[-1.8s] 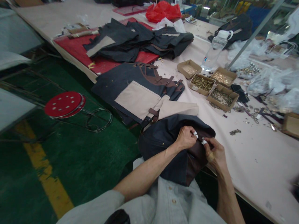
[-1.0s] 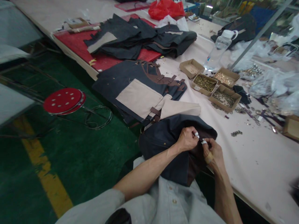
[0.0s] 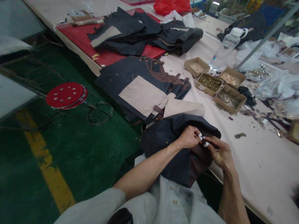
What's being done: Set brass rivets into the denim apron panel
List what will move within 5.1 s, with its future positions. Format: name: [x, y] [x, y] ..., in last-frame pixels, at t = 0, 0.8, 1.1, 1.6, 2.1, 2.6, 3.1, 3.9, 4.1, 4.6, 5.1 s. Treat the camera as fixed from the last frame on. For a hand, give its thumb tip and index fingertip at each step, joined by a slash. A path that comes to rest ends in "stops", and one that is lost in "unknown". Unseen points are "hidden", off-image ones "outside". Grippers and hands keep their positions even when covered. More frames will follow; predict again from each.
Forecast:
left hand: [200, 139]/[202, 138] [198, 140]/[201, 138] [200, 140]/[201, 136] [201, 135]/[202, 135] [198, 131]/[198, 131] [194, 131]/[194, 130] [192, 132]/[191, 127] [191, 128]/[190, 127] [191, 127]/[191, 126] [190, 127]/[190, 127] [191, 131]/[190, 129]
right hand: [208, 144]/[204, 140] [203, 141]/[206, 142] [205, 139]/[206, 139] [203, 136]/[205, 135] [200, 137]/[200, 134] [199, 137]/[201, 132] [200, 134]/[201, 133] [205, 140]/[203, 133] [237, 140]/[237, 138] [241, 135]/[240, 135] [239, 137]/[240, 138]

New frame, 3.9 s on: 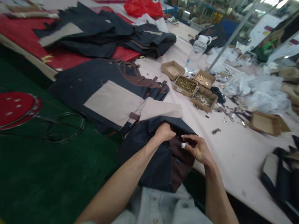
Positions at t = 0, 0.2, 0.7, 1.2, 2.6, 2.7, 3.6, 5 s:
dark denim apron panel with brown trim and beige pocket: [160, 144] [160, 142] [160, 143] [160, 144] [159, 146] [159, 146] [160, 142] [169, 178]
left hand: [173, 134]/[173, 133] [173, 132]/[173, 132] [172, 133]/[173, 132] [173, 137]/[172, 135] [171, 140]/[171, 139] [174, 139]/[172, 137] [175, 135]/[174, 135] [203, 129]/[206, 106]
right hand: [187, 145]/[184, 138] [215, 139]/[215, 137] [218, 134]/[217, 133] [217, 136]/[218, 136] [179, 141]/[178, 139] [178, 141]/[178, 139] [180, 136]/[181, 135] [197, 171]/[201, 173]

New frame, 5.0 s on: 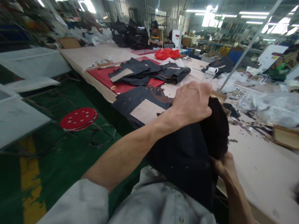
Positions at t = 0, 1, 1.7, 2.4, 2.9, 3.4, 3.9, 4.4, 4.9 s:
dark denim apron panel with brown trim and beige pocket: [189, 146] [193, 131] [187, 126] [184, 128] [185, 129] [184, 129] [184, 129] [180, 127] [180, 126]
left hand: [204, 104]/[205, 97] [199, 127]/[201, 120] [190, 119]/[191, 120] [191, 140]/[195, 137] [194, 140]/[194, 139] [193, 141]/[193, 137] [193, 141]/[193, 135] [193, 139]/[193, 130] [193, 140]/[192, 130]
right hand: [210, 155]/[214, 159] [208, 114]/[205, 110] [200, 148]/[200, 141] [201, 148]/[199, 146] [201, 147]/[200, 148] [201, 147]/[200, 149] [200, 147]/[200, 148] [230, 141]/[231, 141] [229, 140]/[229, 141]

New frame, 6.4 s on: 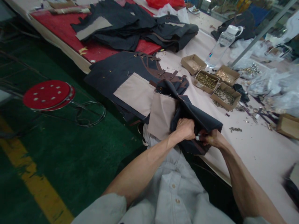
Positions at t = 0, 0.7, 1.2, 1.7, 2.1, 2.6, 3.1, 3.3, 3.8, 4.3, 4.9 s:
left hand: [191, 136]/[191, 131] [188, 129]/[190, 127] [190, 126]/[193, 118] [194, 127]/[199, 113] [200, 128]/[203, 115] [196, 136]/[205, 127] [192, 135]/[196, 129] [193, 136]/[195, 135] [193, 139]/[193, 135] [193, 140]/[193, 136] [196, 140]/[195, 138]
right hand: [200, 138]/[201, 134] [202, 138]/[203, 134] [241, 110]/[241, 111] [241, 108]/[240, 110] [212, 154]/[210, 152] [199, 139]/[198, 139] [201, 139]/[199, 136] [201, 139]/[199, 139] [200, 141]/[198, 138] [199, 142]/[197, 133] [199, 143]/[197, 134]

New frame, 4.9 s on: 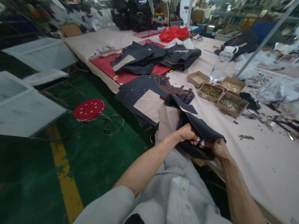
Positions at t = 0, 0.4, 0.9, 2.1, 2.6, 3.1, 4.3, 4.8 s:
dark denim apron panel with brown trim and beige pocket: [188, 126] [188, 127] [187, 129] [196, 121] stops
right hand: [202, 144]/[201, 137] [204, 143]/[203, 140] [203, 144]/[204, 145] [205, 137]/[203, 134] [203, 141]/[200, 141] [205, 142]/[202, 141] [208, 147]/[208, 144] [211, 149]/[209, 146]

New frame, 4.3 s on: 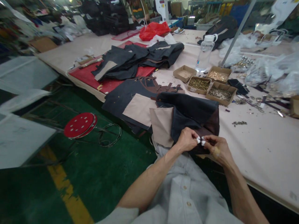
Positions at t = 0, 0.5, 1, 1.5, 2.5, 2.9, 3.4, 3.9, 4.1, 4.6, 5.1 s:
left hand: [196, 141]/[199, 139] [196, 143]/[198, 140] [196, 140]/[196, 139] [196, 139]/[195, 139] [194, 140]/[195, 139] [194, 142]/[195, 139] [190, 136]/[191, 133] [188, 133]/[187, 131] [188, 132]/[187, 130] [187, 131]/[186, 130] [186, 130]/[184, 129]
right hand: [202, 142]/[202, 139] [205, 145]/[204, 142] [206, 145]/[202, 143] [205, 145]/[203, 145] [199, 142]/[200, 143] [199, 140]/[200, 140] [195, 138]/[193, 134] stops

